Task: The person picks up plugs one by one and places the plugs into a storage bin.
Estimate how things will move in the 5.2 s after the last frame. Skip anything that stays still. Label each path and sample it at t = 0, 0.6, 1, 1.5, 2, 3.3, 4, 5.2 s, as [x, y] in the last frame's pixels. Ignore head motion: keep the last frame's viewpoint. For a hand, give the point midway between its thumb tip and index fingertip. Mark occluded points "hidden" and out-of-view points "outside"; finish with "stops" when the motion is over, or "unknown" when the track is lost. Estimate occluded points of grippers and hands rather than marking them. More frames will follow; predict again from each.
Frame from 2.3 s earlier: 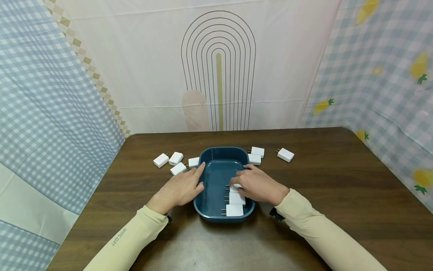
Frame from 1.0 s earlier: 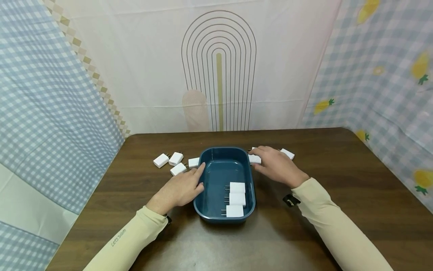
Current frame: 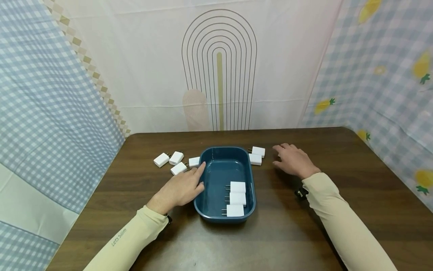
white charger plug: [286, 154] [286, 154] [284, 152] [284, 156] [283, 158] [276, 155] [271, 156] [261, 164]
right hand: [274, 155] [277, 157] [279, 157] [284, 157] [282, 158] [275, 156] [269, 156] [259, 166]

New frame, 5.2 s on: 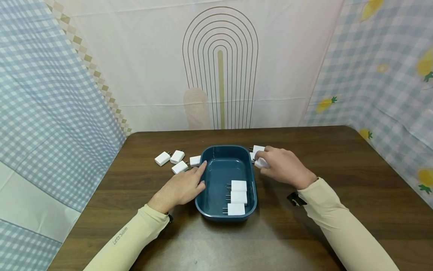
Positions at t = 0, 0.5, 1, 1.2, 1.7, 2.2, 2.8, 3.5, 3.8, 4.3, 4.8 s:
white charger plug: [262, 163] [258, 167] [251, 173] [248, 176] [242, 176] [240, 176] stops
right hand: [260, 165] [255, 168] [249, 175] [245, 177] [238, 176] [238, 178] [236, 177] stops

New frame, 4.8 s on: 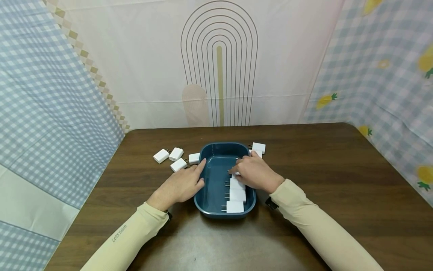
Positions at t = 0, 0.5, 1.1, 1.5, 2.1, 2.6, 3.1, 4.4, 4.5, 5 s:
right hand: [233, 176] [233, 177] [235, 172] [237, 166] [241, 159] [247, 152] [255, 150] [261, 160] stops

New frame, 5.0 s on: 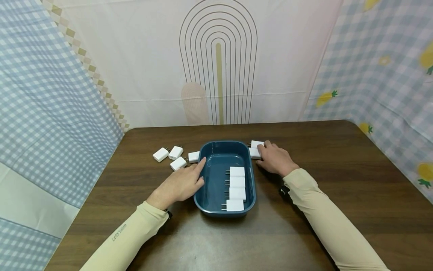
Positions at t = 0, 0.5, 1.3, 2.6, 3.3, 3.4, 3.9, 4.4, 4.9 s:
white charger plug: [255, 153] [255, 153] [257, 157] [257, 144] [249, 145] [246, 147] [240, 155] [240, 159] [239, 160]
right hand: [259, 155] [257, 155] [261, 159] [259, 143] [250, 144] [248, 146] [241, 154] [241, 158] [240, 160]

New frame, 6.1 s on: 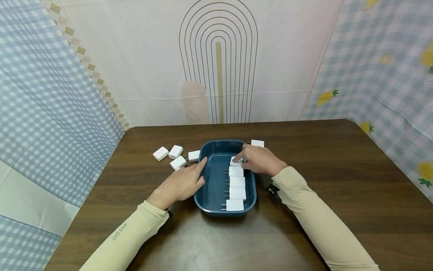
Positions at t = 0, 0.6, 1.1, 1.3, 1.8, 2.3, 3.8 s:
right hand: [239, 164] [239, 165] [240, 164] [241, 164] [240, 157] [244, 146] [256, 150]

